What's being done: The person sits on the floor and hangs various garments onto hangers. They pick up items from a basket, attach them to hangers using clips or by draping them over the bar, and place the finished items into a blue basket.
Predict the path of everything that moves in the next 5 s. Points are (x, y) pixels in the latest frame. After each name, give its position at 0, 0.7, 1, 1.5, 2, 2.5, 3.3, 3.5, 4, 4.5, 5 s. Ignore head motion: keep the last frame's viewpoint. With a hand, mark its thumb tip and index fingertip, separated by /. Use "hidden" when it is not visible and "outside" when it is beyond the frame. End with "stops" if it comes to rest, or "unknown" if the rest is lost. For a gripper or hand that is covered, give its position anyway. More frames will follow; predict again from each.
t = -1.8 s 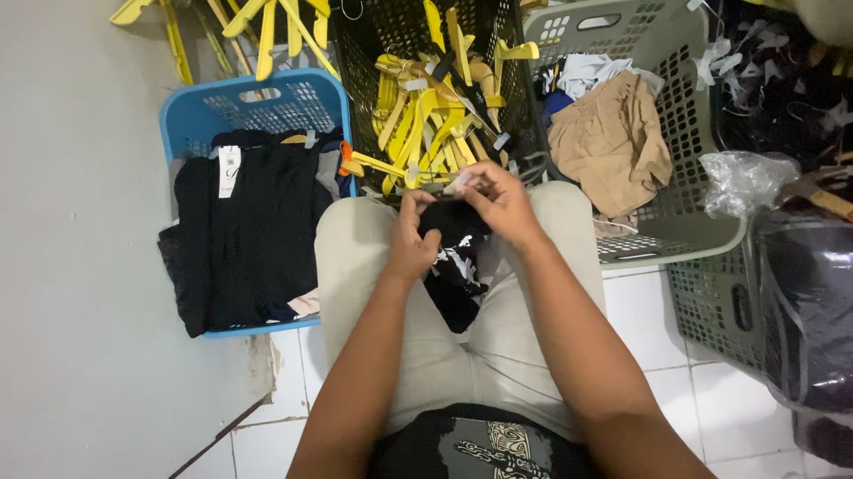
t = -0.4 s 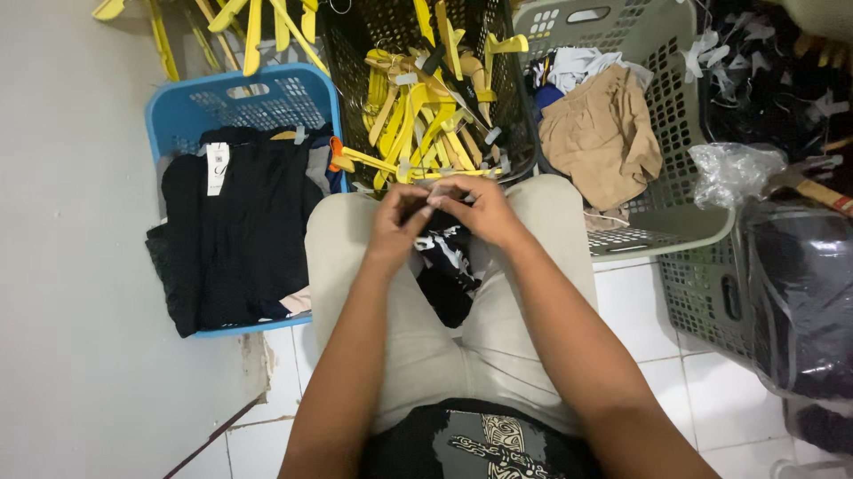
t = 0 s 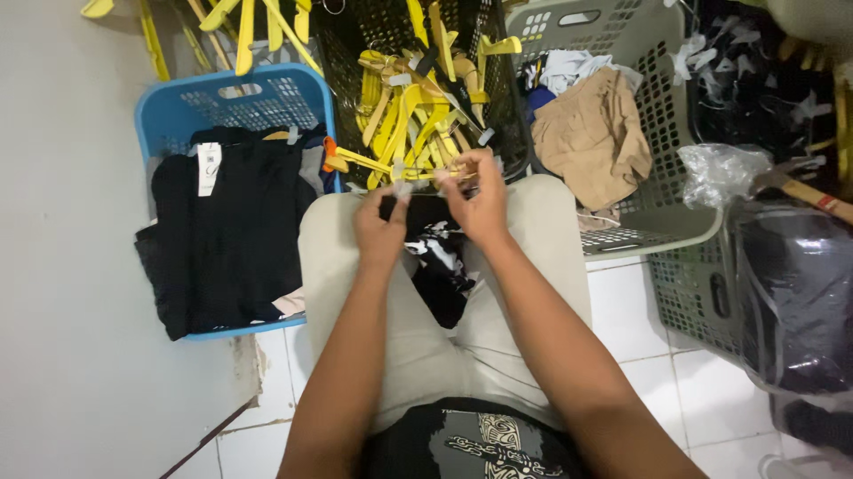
black and white patterned shorts: (437, 259) (442, 251) (419, 225) (429, 252) (427, 229) (440, 229) (440, 253) (444, 244) (442, 240) (442, 242) (439, 247)
wire hanger with white clips: (460, 194) (453, 181) (428, 148) (426, 196) (420, 158) (423, 160) (403, 171) (406, 168) (411, 178) stops
left hand: (408, 197)/(400, 187) (394, 189)/(393, 183) (343, 186)/(351, 180) (374, 194)/(376, 187) (333, 184)/(335, 179) (332, 186)/(334, 180) (503, 171)/(500, 133) (503, 161)/(501, 144) (491, 168)/(484, 160) (493, 174)/(485, 167) (494, 177)/(484, 171)
right hand: (444, 176)/(463, 160) (502, 151)/(510, 135) (527, 144)/(537, 124) (439, 230)/(438, 204) (478, 190)/(498, 182) (486, 183)/(497, 158) (485, 168)/(477, 168) (481, 170)/(479, 166) (481, 213)/(485, 204) (495, 196)/(505, 184) (504, 192)/(509, 178)

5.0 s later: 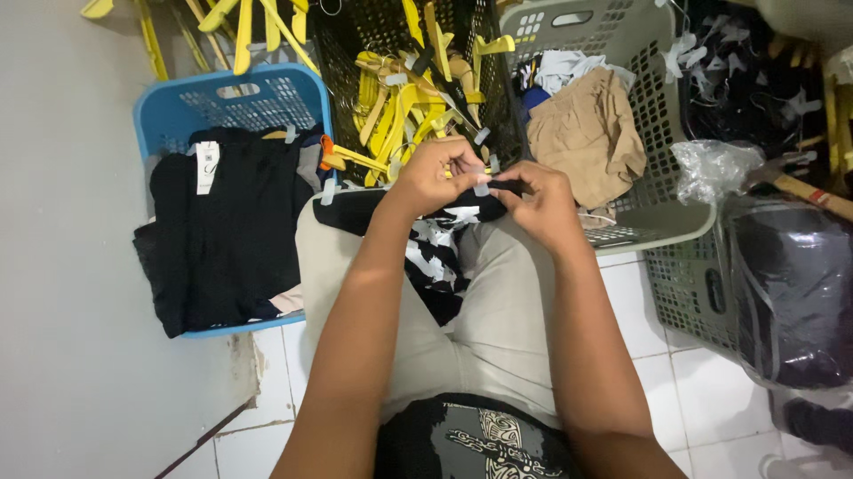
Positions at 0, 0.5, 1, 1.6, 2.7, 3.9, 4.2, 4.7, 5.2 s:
black and white patterned shorts: (432, 250) (424, 247) (453, 212) (480, 179) (147, 138) (228, 239) (222, 268) (242, 237) (245, 225)
wire hanger with white clips: (400, 182) (398, 188) (444, 154) (491, 117) (248, 58) (244, 251) (126, 293) (225, 133) hidden
left hand: (485, 180)/(475, 173) (480, 189)/(475, 180) (449, 189)/(437, 185) (479, 230)/(474, 218) outside (238, 253)/(224, 246) (130, 259)/(140, 254) (256, 174)/(220, 153) (285, 244)/(293, 242)
right hand: (495, 194)/(500, 181) (488, 200)/(491, 186) (514, 179)/(511, 177) (607, 172)/(599, 167) (319, 209)/(307, 178) (332, 251)/(326, 239) (278, 294)/(275, 281) (450, 206)/(443, 196) (476, 195)/(466, 201)

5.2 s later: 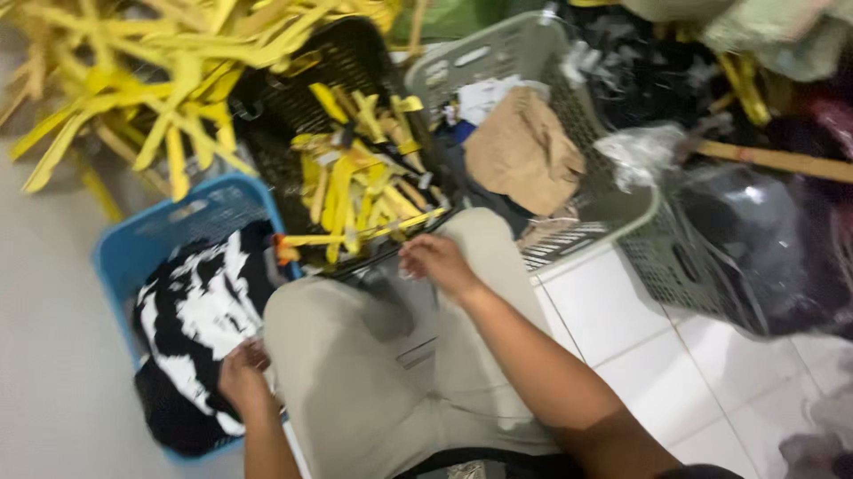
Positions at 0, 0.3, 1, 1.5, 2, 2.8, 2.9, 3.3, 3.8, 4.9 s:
tan shorts: (524, 153) (524, 153) (524, 153) (524, 153) (508, 151) (407, 289) (378, 311) (339, 298) (371, 330) (361, 305)
left hand: (246, 345)/(255, 340) (380, 318)/(382, 318) (420, 336)/(420, 338) (429, 344)/(428, 348) (435, 331)/(435, 336) (400, 273)/(402, 252) (373, 288)/(369, 258) (310, 296)/(283, 287) (380, 333)/(359, 270) (371, 315)/(366, 294)
right hand: (412, 245)/(404, 253) (442, 244)/(447, 229) (446, 234)/(457, 215) (453, 213)/(469, 190) (493, 214)/(505, 200) (468, 334)/(452, 332) (467, 325)/(455, 326) (412, 252)/(420, 196) (387, 319)/(368, 295) (393, 286)/(394, 267)

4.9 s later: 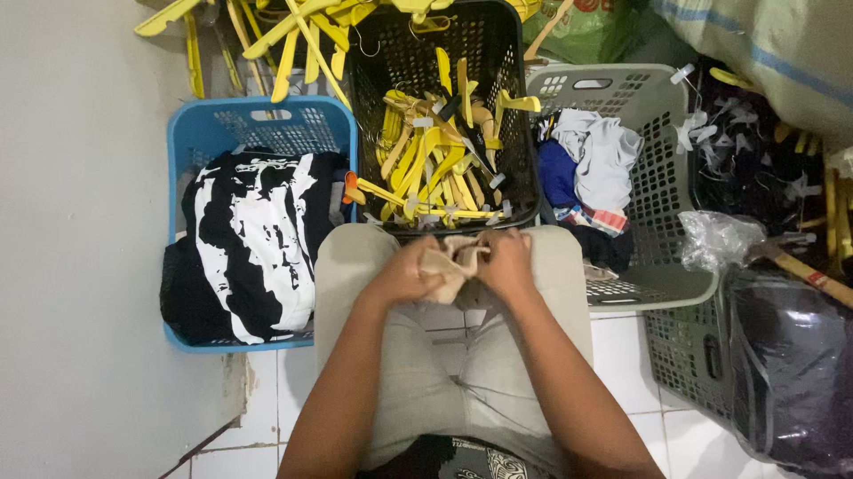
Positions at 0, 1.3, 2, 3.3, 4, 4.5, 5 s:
tan shorts: (450, 266) (447, 298) (456, 300) (445, 279) stops
wire hanger with white clips: (450, 216) (439, 230) (484, 172) (493, 213) (403, 238) (408, 242) (409, 244)
left hand: (442, 279)/(443, 260) (466, 318)/(464, 317) (466, 298)/(466, 282) (422, 224)/(426, 240) (416, 224)/(433, 225) (426, 226)/(440, 238) (430, 229)/(445, 242)
right hand: (468, 263)/(476, 246) (437, 235)/(440, 230) (533, 191)/(519, 197) (569, 194)/(551, 210) (475, 207)/(447, 221) (493, 204)/(490, 239) (488, 204)/(477, 220)

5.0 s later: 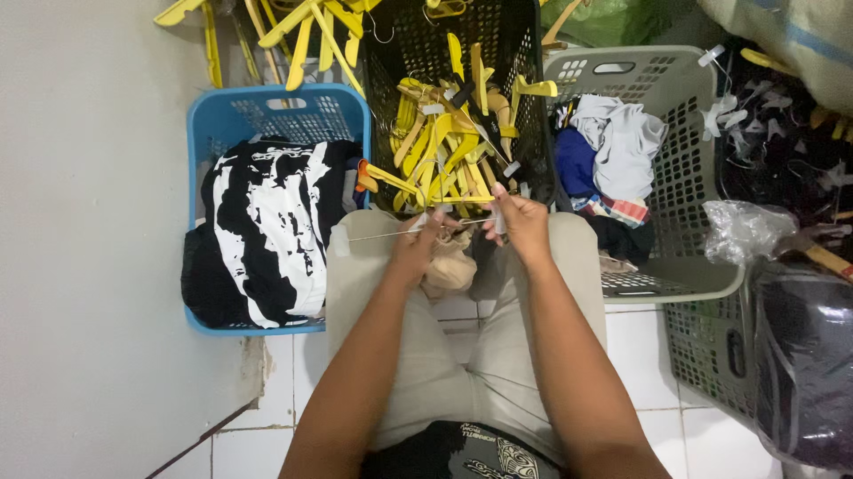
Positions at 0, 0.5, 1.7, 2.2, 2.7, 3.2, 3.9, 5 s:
tan shorts: (449, 263) (449, 270) (439, 257) (445, 274) (440, 262) (438, 271) (433, 268) (426, 272)
wire hanger with white clips: (417, 228) (433, 223) (469, 203) (480, 221) (515, 212) (505, 220) (502, 223) (500, 227)
left hand: (438, 212)/(454, 226) (445, 217)/(454, 217) (419, 202)/(433, 201) (437, 234)/(439, 241) (434, 243)/(429, 221) (424, 248)/(424, 233) (418, 243)/(414, 230) (413, 231)/(406, 225)
right hand: (497, 189)/(486, 206) (455, 220)/(460, 224) (478, 204)/(490, 192) (422, 228)/(411, 219) (458, 216)/(456, 191) (452, 219)/(443, 208) (452, 234)/(442, 213) (430, 226)/(423, 217)

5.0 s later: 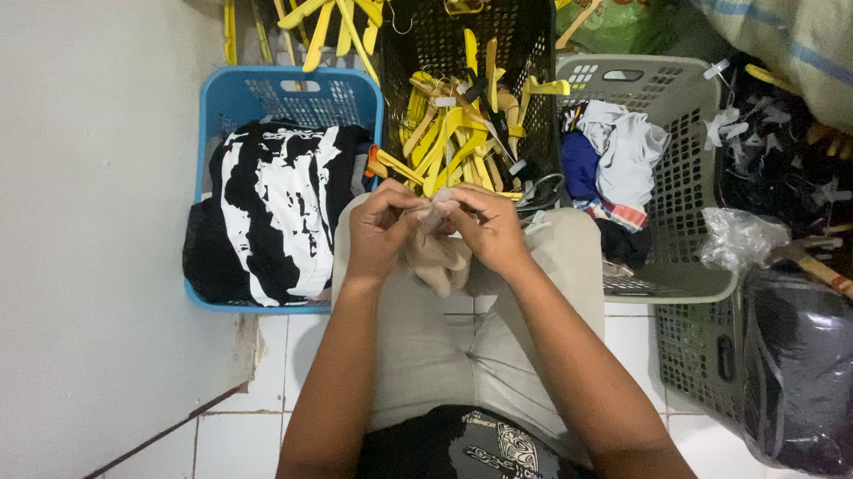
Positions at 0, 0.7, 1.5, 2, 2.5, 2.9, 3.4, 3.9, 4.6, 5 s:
tan shorts: (437, 255) (426, 240) (435, 237) (437, 234) (448, 249) (459, 241) (454, 242) (452, 244) (451, 242) (482, 202)
wire hanger with white clips: (513, 216) (493, 209) (436, 180) (435, 189) (434, 198) (428, 198) (427, 198) (423, 204) (427, 201) (492, 144)
left hand: (426, 214)/(421, 207) (393, 202)/(392, 190) (342, 200)/(345, 191) (367, 195)/(348, 172) (512, 191)/(513, 178) (502, 186)/(498, 179) (496, 191)/(495, 185) (498, 193)/(496, 189) (442, 183)/(430, 189) (478, 199)/(459, 165)
right hand: (444, 210)/(437, 201) (451, 223)/(453, 191) (507, 210)/(501, 195) (500, 206)/(496, 197) (493, 218)/(493, 211) (517, 208)/(514, 203) (514, 216)/(517, 206) (510, 214)/(511, 204) (501, 216)/(496, 213) (558, 194)/(554, 185)

